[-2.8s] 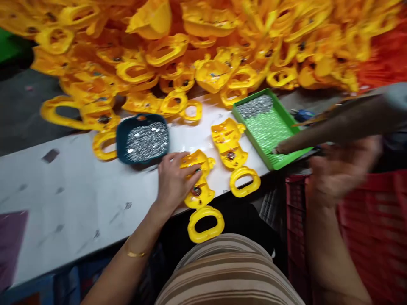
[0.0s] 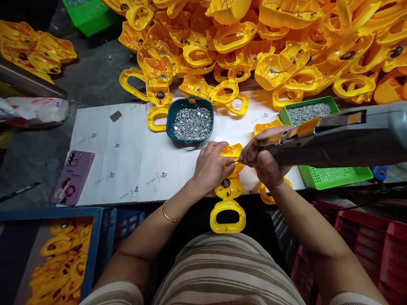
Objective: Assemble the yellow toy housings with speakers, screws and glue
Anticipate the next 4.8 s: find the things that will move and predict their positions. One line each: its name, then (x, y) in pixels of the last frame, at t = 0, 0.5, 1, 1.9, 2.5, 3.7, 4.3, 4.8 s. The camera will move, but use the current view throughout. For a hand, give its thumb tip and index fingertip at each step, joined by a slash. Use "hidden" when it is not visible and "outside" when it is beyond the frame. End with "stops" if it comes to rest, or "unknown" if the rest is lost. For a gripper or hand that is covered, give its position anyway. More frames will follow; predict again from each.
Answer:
yellow toy housing with speaker: (228, 185) (227, 185) (219, 182) stops
yellow toy housing with speaker: (270, 165) (270, 165) (270, 165) (276, 158) (277, 160) (272, 162) (271, 163) (270, 164)
left hand: (234, 164)/(233, 164) (233, 164)/(233, 161) (232, 165)/(232, 162) (271, 147)/(276, 148) (280, 138)/(281, 127) (280, 143)/(275, 139) (278, 142)/(281, 139) (281, 146)/(281, 142)

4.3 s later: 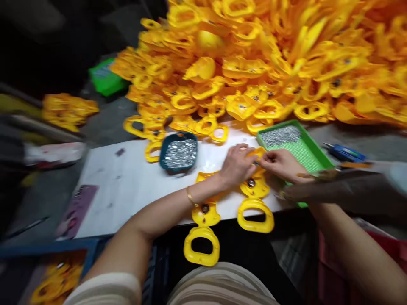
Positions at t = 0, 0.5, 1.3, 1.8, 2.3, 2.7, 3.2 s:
grey electric screwdriver: (350, 186) (350, 186) (350, 186) (350, 186) outside outside outside
left hand: (257, 165)/(260, 161) (260, 168)/(261, 164) (256, 170)/(255, 169) stops
right hand: (258, 163)/(267, 169) (259, 161)/(264, 172) (268, 172)/(262, 172) (298, 152)/(275, 158) (353, 190)/(351, 169) (363, 180)/(360, 173) (355, 179)/(347, 171)

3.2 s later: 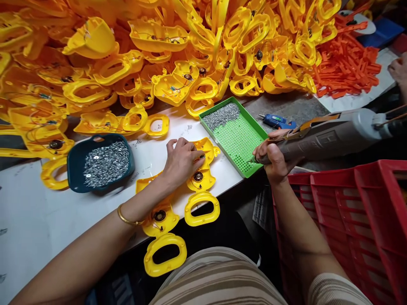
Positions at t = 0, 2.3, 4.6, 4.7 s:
grey electric screwdriver: (324, 138) hidden (255, 208) hidden
yellow toy housing with speaker: (199, 177) (199, 180) (191, 189) (191, 189)
left hand: (203, 158)/(204, 156) (202, 158)/(202, 158) (103, 168)/(110, 163) (121, 181)/(126, 174)

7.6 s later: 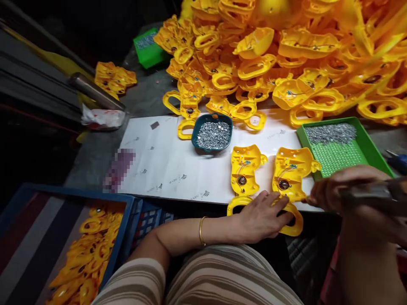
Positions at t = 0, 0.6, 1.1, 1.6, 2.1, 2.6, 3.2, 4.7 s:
grey electric screwdriver: hidden (358, 217) outside outside outside outside outside outside
small silver screw: hidden hidden (216, 128) (277, 202) (297, 215) (286, 212) (285, 213) hidden
left hand: (280, 230)/(292, 216) (223, 139)/(226, 136) (217, 129)/(218, 127) (278, 199)/(274, 199) (273, 202)/(276, 186) (278, 212)/(282, 208) (280, 214)/(282, 213) (292, 247)/(301, 214)

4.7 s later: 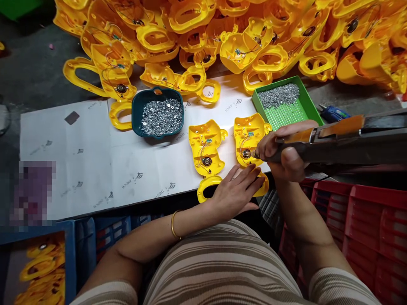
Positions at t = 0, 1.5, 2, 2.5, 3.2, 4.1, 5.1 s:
grey electric screwdriver: (337, 144) (303, 166) hidden hidden (289, 176) (282, 176) (270, 136)
yellow toy housing with speaker: (249, 152) (238, 156) stops
small silver screw: hidden hidden hidden (180, 123) (222, 174) (218, 179) hidden
left hand: (260, 208)/(263, 178) (222, 190)/(216, 159) (174, 121)/(175, 114) (182, 127)/(182, 124) (222, 179)/(223, 171) (224, 182)/(227, 180) (224, 173)/(206, 145)
right hand: (283, 155)/(284, 135) (320, 172)/(307, 157) unknown

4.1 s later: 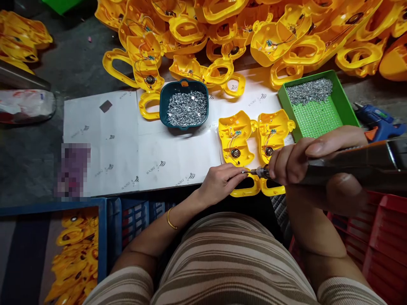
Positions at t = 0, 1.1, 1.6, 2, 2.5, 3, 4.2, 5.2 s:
grey electric screwdriver: (347, 168) (323, 128) (322, 133) (328, 131) (340, 123) (332, 153) (342, 159) (325, 160)
left hand: (246, 176)/(249, 174) (245, 167)/(228, 138) (244, 166)/(227, 139) (245, 165)/(230, 137) (223, 143)/(216, 125) (196, 108)/(198, 109) (243, 172)/(247, 166) (242, 175)/(247, 157)
right hand: (330, 180)/(307, 157) (275, 143)/(273, 128) (267, 145)/(262, 132) (253, 155)/(258, 146) (342, 149)/(313, 123) (342, 172)/(313, 145) (336, 176)/(309, 148) (317, 182)/(289, 155)

